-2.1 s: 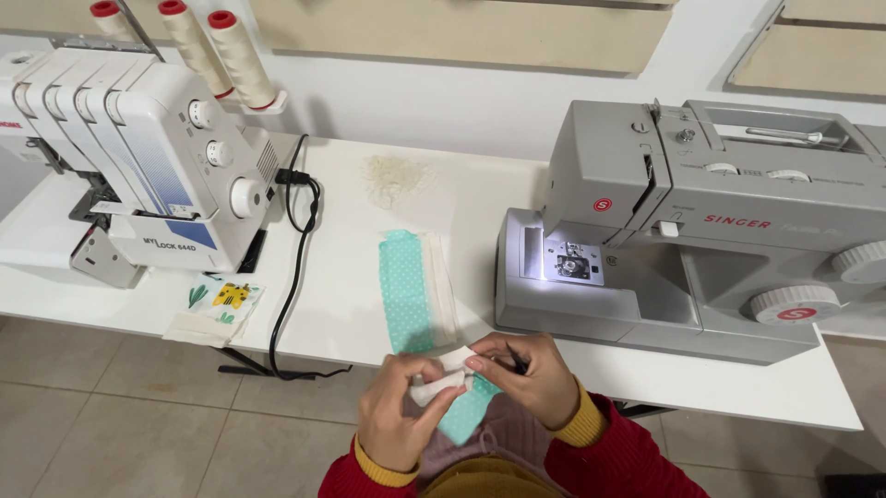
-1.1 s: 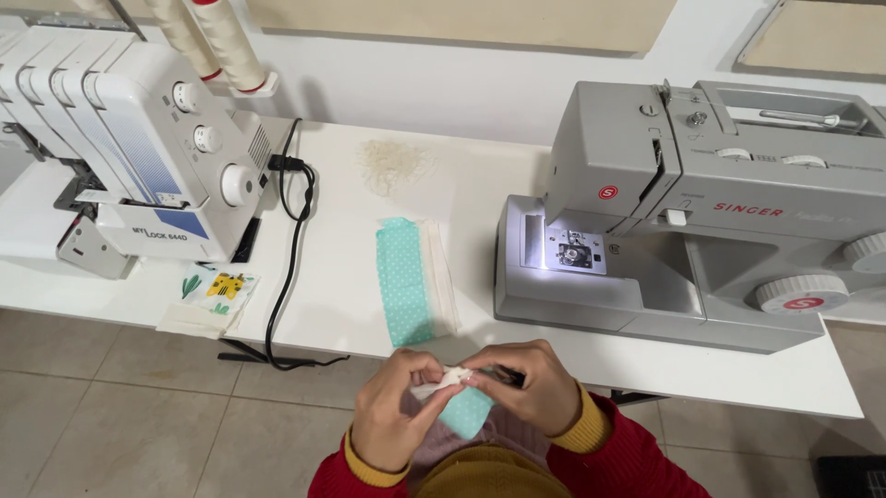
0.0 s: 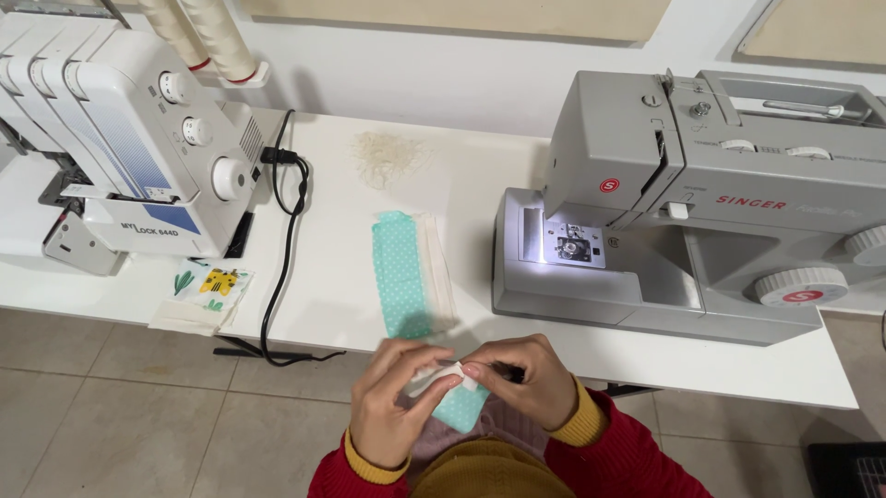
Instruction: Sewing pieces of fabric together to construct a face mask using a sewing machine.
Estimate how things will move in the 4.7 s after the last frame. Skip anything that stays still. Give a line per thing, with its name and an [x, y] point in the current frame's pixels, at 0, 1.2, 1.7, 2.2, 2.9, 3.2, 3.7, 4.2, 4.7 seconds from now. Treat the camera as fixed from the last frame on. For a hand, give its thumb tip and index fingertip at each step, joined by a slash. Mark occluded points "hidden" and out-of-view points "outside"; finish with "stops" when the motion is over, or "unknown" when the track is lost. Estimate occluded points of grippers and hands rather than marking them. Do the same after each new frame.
folded teal polka-dot and cream mask piece: [455, 397] [453, 383] [463, 382] [468, 384] [527, 332] [535, 315] [535, 313] [537, 310] [537, 288]
black thread snips: [508, 371] [497, 408] [510, 395] [520, 383] [596, 330] [587, 308] [590, 321] stops
left hand: [456, 376]/[444, 351] [455, 376]/[438, 365] [465, 382]/[450, 360] [472, 379]/[454, 350] [499, 300]/[492, 296] [516, 254]/[510, 243] [495, 245]/[495, 247] [424, 207]/[431, 199] [554, 336]/[556, 287]
right hand: [467, 371]/[462, 370] [459, 396]/[466, 351] [483, 377]/[478, 341] [479, 377]/[483, 354] [572, 314]/[583, 303] [578, 305]/[577, 289] [593, 318]/[572, 285] [592, 321]/[575, 282] [592, 315]/[576, 278]

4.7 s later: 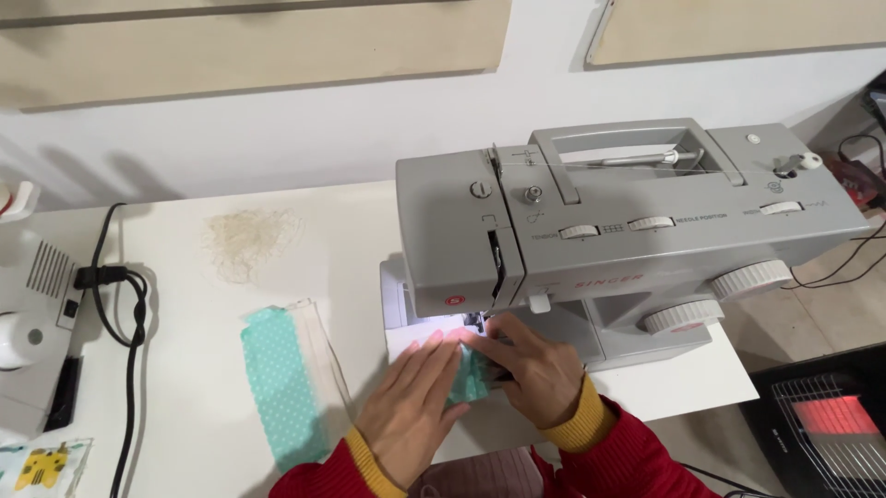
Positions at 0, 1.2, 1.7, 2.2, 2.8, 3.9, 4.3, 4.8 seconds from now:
folded teal polka-dot and cream mask piece: [435, 357] [449, 331] [445, 328] [446, 328] [446, 326] [454, 321] [447, 328] [443, 324]
black thread snips: [497, 373] hidden hidden hidden hidden hidden [504, 381] [498, 402]
left hand: [463, 407]/[454, 353] [474, 374]/[472, 316] [474, 373]/[478, 321] [485, 382]/[482, 317] [492, 384]/[481, 317] [466, 370]/[460, 331] [462, 367]/[461, 337] [457, 351]/[458, 339]
right hand: [500, 369]/[472, 337] [545, 317]/[548, 303] [545, 352]/[549, 335] [549, 366]/[552, 349] [544, 368]/[546, 350] [514, 300]/[519, 278] [520, 379]/[491, 345] [520, 388]/[477, 357]

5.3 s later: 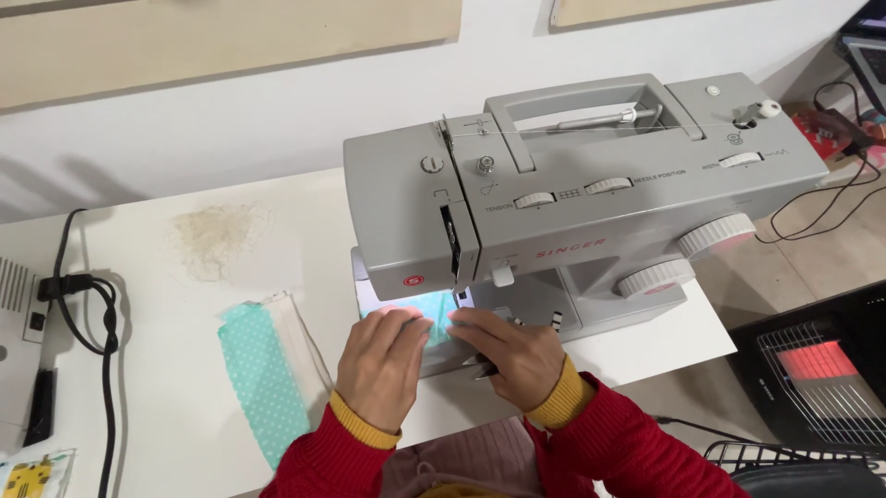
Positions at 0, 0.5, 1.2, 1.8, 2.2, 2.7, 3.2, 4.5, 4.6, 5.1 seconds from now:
black thread snips: [485, 368] [490, 369] [481, 388] [470, 354] [473, 365] [488, 378] [536, 354] [545, 357] [540, 373] [475, 339]
left hand: [424, 341]/[425, 324] [446, 345]/[433, 325] [440, 330]/[439, 322] [432, 370]/[436, 344] [404, 344]/[411, 312] [436, 347]/[430, 299] [432, 345]/[428, 303] [434, 353]/[432, 309] stops
right hand: [500, 355]/[460, 327] [498, 351]/[454, 324] [494, 369]/[451, 350] [488, 345]/[439, 322] [495, 356]/[436, 326] [497, 365]/[449, 344] [532, 295]/[495, 281] [539, 298]/[501, 287] [534, 315]/[495, 302] [480, 327]/[448, 302]

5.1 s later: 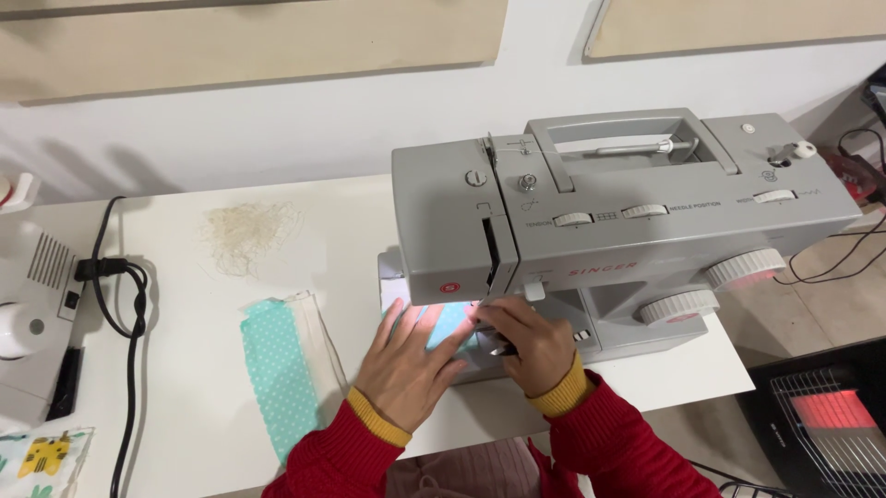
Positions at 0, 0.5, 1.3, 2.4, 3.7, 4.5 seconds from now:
folded teal polka-dot and cream mask piece: [435, 317] [419, 306] [403, 291] [393, 277] [438, 318] [403, 333]
black thread snips: [503, 349] [495, 348] [496, 346] [565, 355] hidden [482, 307]
left hand: [461, 361]/[465, 316] [459, 372]/[448, 322] [455, 363]/[445, 312] [450, 352]/[441, 296] [443, 351]/[429, 312] [362, 304]/[348, 317]
right hand: [507, 337]/[479, 309] [500, 338]/[463, 310] [503, 333]/[468, 305] [566, 299]/[535, 288] [497, 262]/[501, 242] [480, 326]/[498, 290]

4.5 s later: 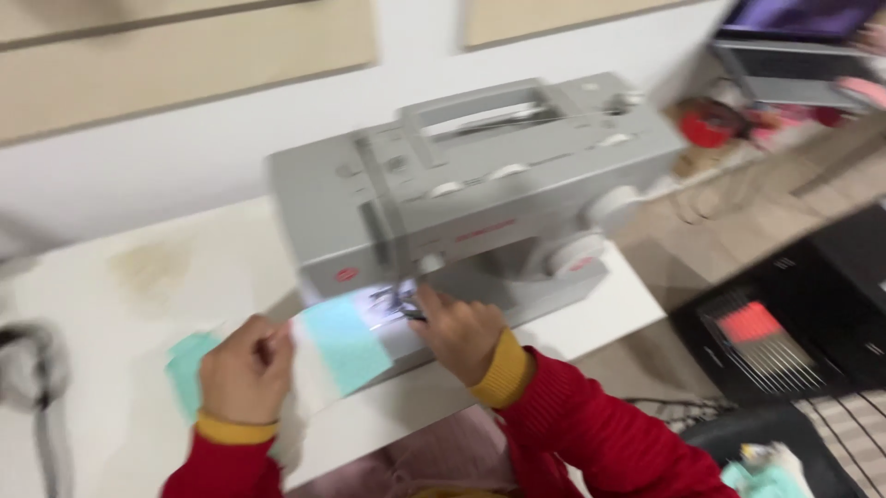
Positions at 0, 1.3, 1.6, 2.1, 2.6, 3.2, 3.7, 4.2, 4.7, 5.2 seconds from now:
folded teal polka-dot and cream mask piece: [336, 349] [333, 374] [339, 369] [353, 333] [354, 331] [342, 355] [349, 353] [369, 381] [432, 392] [441, 395]
black thread snips: [408, 306] [328, 341] [334, 335] [331, 367] [312, 369] [374, 387] [380, 397] [407, 373] [466, 388] [474, 392]
left hand: [288, 329]/[276, 346] [317, 360]/[290, 348] [313, 389]/[301, 361] [288, 374]/[286, 365] [282, 384]/[282, 375] [130, 280]/[135, 267] [225, 309]/[202, 308] [357, 385]/[354, 365] [379, 293]/[353, 282] [362, 284]/[351, 270]
right hand: [411, 324]/[420, 286] [322, 357]/[334, 330] [325, 354]/[335, 322] [329, 378]/[344, 349] [319, 380]/[337, 361] [365, 384]/[346, 358] [395, 393]/[353, 354] [380, 392]/[386, 340] [434, 390]/[443, 377] [444, 391]/[453, 379]

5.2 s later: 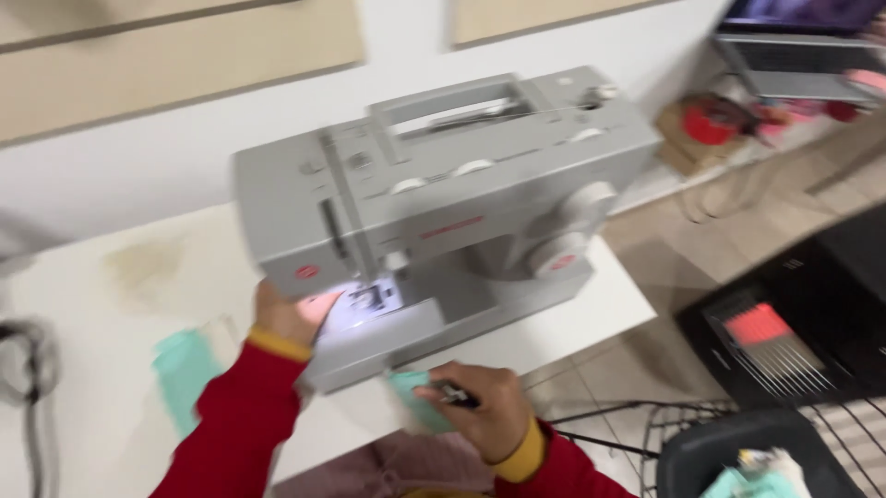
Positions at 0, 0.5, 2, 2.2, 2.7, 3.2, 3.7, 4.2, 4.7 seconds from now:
folded teal polka-dot and cream mask piece: [419, 397] [414, 398] [377, 416] [373, 398] [340, 380] [451, 355] [442, 415] [424, 427] [422, 435]
black thread snips: [453, 394] [454, 393] [421, 423] [386, 400] [344, 358] [477, 363] [482, 412] [458, 419] [453, 428]
left hand: [346, 285]/[336, 271] [325, 287]/[320, 278] [319, 295]/[313, 282] [319, 295]/[307, 286] [323, 297]/[314, 283] [317, 300]/[310, 289] [231, 280]/[231, 275] [205, 318]/[199, 311] [293, 403]/[294, 383]
right hand: [423, 393]/[432, 381] [422, 391]/[429, 382] [390, 425]/[397, 409] [394, 392]/[381, 379] [368, 348]/[362, 321] [486, 357]/[476, 325] [458, 407]/[458, 393] [440, 421]/[437, 405] [436, 430]/[437, 418]

